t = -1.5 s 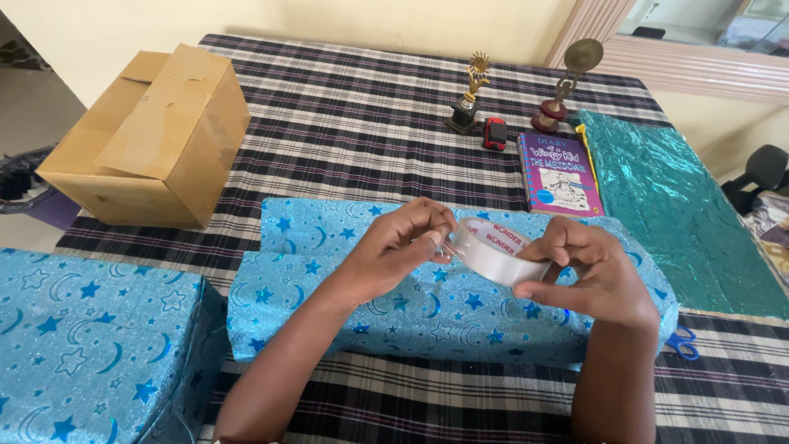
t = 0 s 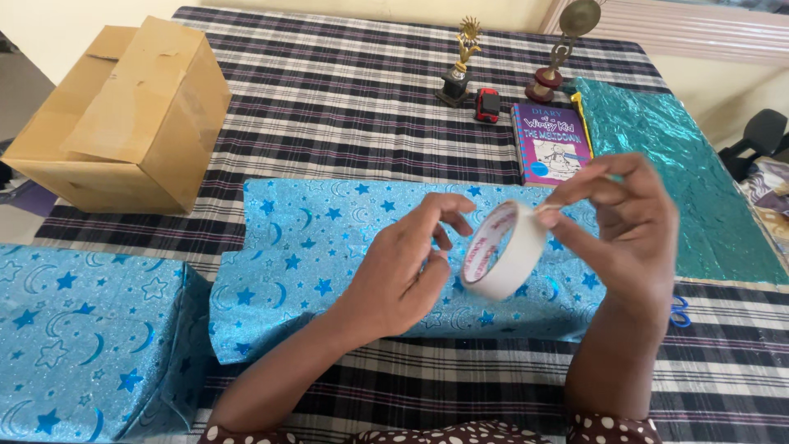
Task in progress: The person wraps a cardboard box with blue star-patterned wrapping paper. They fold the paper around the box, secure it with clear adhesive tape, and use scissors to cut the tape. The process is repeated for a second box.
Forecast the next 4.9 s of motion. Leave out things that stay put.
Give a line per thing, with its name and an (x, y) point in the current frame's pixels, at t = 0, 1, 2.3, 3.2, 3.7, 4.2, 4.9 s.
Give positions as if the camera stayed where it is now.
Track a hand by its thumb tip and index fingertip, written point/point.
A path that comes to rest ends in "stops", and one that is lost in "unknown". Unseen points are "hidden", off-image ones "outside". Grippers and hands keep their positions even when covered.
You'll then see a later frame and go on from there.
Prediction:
clear adhesive tape roll: (504, 250) (588, 291) (477, 257) (495, 263) (492, 262) (496, 265) (509, 280)
blue star-patterned wrapping paper sheet: (357, 253) (422, 254) (394, 258) stops
left hand: (445, 260)/(467, 223) (487, 315)/(462, 231) (507, 272)/(470, 195) (529, 299)/(511, 246) (525, 298)/(506, 240) (526, 302)/(514, 243) (533, 307)/(527, 259)
right hand: (551, 221)/(586, 174) (630, 223)/(633, 193) (498, 215)/(532, 164) (524, 220)/(545, 172) (538, 226)/(523, 206) (520, 233)/(515, 215) (546, 250)/(547, 237)

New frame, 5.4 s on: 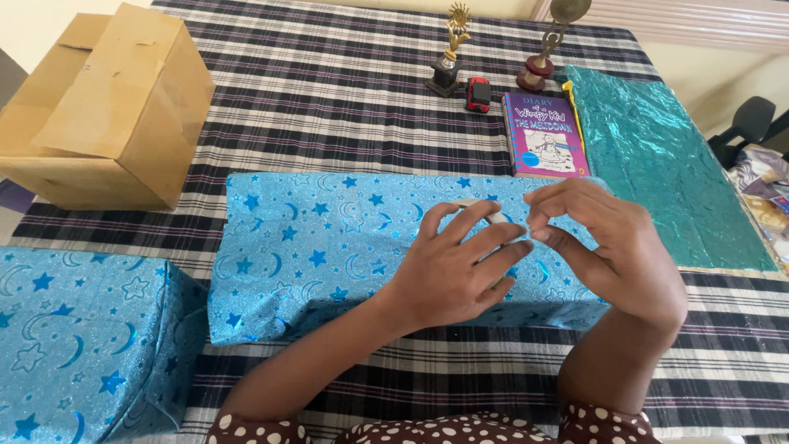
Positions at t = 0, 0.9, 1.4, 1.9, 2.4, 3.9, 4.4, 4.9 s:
clear adhesive tape roll: (483, 228) (490, 278) (484, 285) (459, 257) (381, 247) (316, 240) (307, 338) (363, 392)
blue star-patterned wrapping paper sheet: (388, 249) (388, 249) (388, 249) (388, 249) (454, 261) (431, 266) (418, 275) (412, 269)
left hand: (510, 279)/(527, 249) (507, 319)/(534, 253) (498, 323)/(528, 273) (490, 296)/(498, 227) (443, 281)/(425, 209) (379, 293)/(373, 235) (366, 368)/(371, 360) (395, 411)/(377, 383)
right hand: (539, 235)/(540, 221) (547, 226)/(584, 191) (545, 236)/(576, 200) (542, 214)/(534, 198) (466, 303)/(471, 254) (456, 364)/(465, 359) (457, 379)/(456, 372) (434, 313)/(453, 297)

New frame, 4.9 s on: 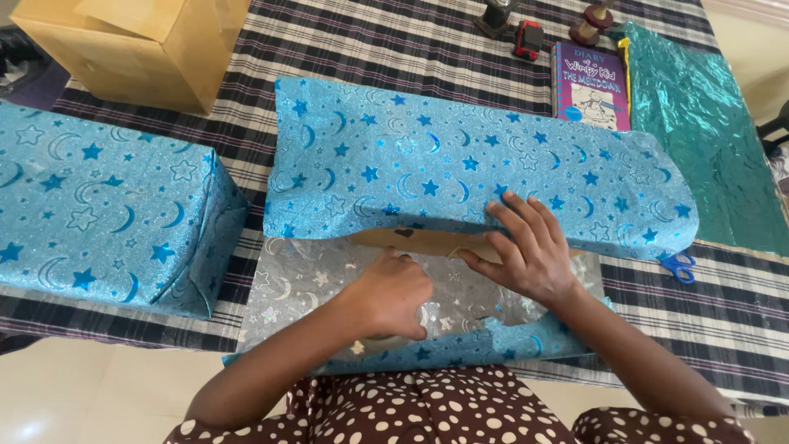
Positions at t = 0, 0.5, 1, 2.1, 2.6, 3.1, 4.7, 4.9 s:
clear adhesive tape roll: (385, 316) (394, 302) (382, 300) (389, 299) (388, 299) (380, 300) (417, 340) (439, 333)
left hand: (414, 336)/(399, 309) (413, 327)/(407, 311) (413, 325)/(412, 312) (417, 326)/(412, 312) (419, 322)/(414, 309) (415, 323)/(415, 308) (439, 364)/(437, 313) (469, 355)/(467, 293)
right hand: (466, 252)/(493, 235) (466, 238)/(494, 232) (478, 235)/(492, 235) (472, 242)/(483, 250) (469, 248)/(491, 252) (467, 243)/(477, 249) unknown

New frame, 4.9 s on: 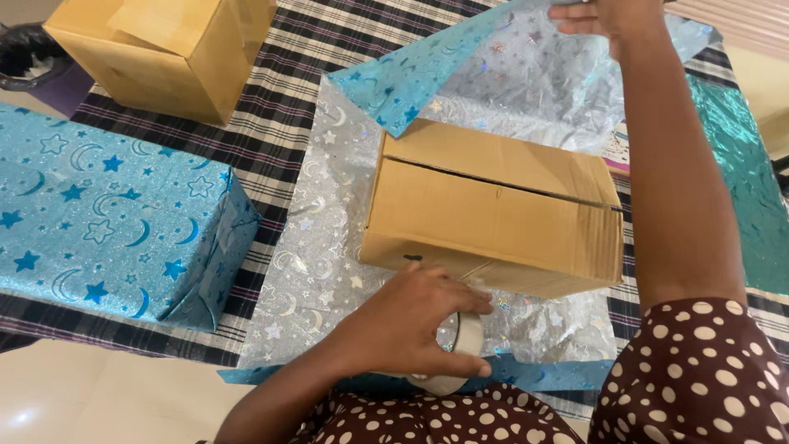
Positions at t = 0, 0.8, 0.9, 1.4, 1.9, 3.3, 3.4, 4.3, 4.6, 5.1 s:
clear adhesive tape roll: (451, 350) (474, 291) (471, 312) (485, 307) (582, 281) (523, 149) (532, 138) (530, 149) stops
left hand: (482, 375)/(480, 311) (503, 302)/(520, 248) (504, 309)/(521, 279) (506, 283)/(517, 295) (499, 280)/(481, 230) (556, 220)/(562, 196) (556, 202)/(565, 184) (543, 230)/(536, 202) (541, 227)/(532, 202) (539, 218)/(537, 204)

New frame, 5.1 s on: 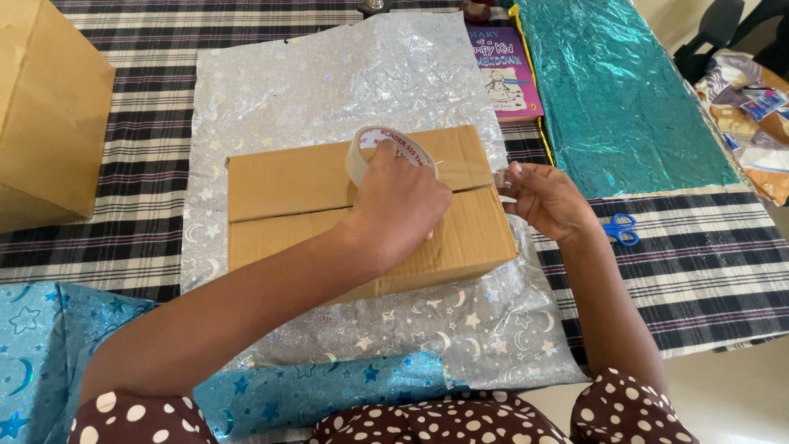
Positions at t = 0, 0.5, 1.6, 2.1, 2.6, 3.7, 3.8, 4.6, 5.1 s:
clear adhesive tape roll: (390, 158) (387, 175) (385, 168) (411, 191) (320, 211) (182, 231) (175, 241) (136, 245) (196, 249)
left hand: (420, 225)/(412, 212) (415, 219)/(410, 226) (416, 213)/(442, 176) (425, 221)/(431, 180) (329, 247)/(342, 196) (206, 209)/(192, 232) (208, 210)/(180, 243) (190, 231)/(139, 240) (231, 237)/(216, 240)
right hand: (519, 165)/(508, 178) (514, 176)/(516, 182) (482, 228)/(486, 188) (476, 245)/(466, 185) (478, 245)/(460, 190) (471, 239)/(447, 189) (469, 238)/(445, 188) (462, 235)/(437, 187) (462, 233)/(440, 184)

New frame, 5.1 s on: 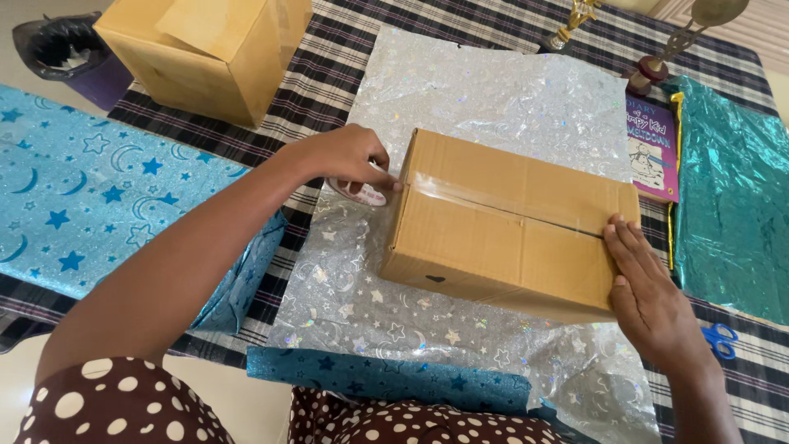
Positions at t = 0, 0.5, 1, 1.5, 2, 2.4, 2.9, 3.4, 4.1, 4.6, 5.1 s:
clear adhesive tape roll: (360, 187) (367, 191) (367, 197) (381, 196) (426, 212) (418, 207) (410, 206) (421, 201) (428, 207) (420, 200) (426, 200)
long closed cardboard box: (510, 223) (517, 222) (526, 228) (526, 228) (553, 190) (552, 190) (555, 177) (561, 179) (551, 180) stops
left hand: (398, 190)/(373, 187) (403, 190)/(387, 194) (403, 188)/(390, 196) (409, 186)/(419, 139) (440, 218)/(443, 170) (413, 240)/(434, 162) (416, 211)/(401, 223) (428, 214)/(421, 181) (433, 222)/(440, 191) (424, 224)/(438, 195) (437, 212)/(432, 184)
right hand: (622, 279)/(613, 226) (515, 287)/(580, 218) (427, 329)/(426, 239) (596, 322)/(617, 298) (658, 234)/(662, 210) (654, 230)/(712, 176) (462, 265)/(453, 180) (436, 271)/(455, 185) (648, 276)/(677, 243) (765, 361)/(764, 341) (733, 347)/(739, 343)

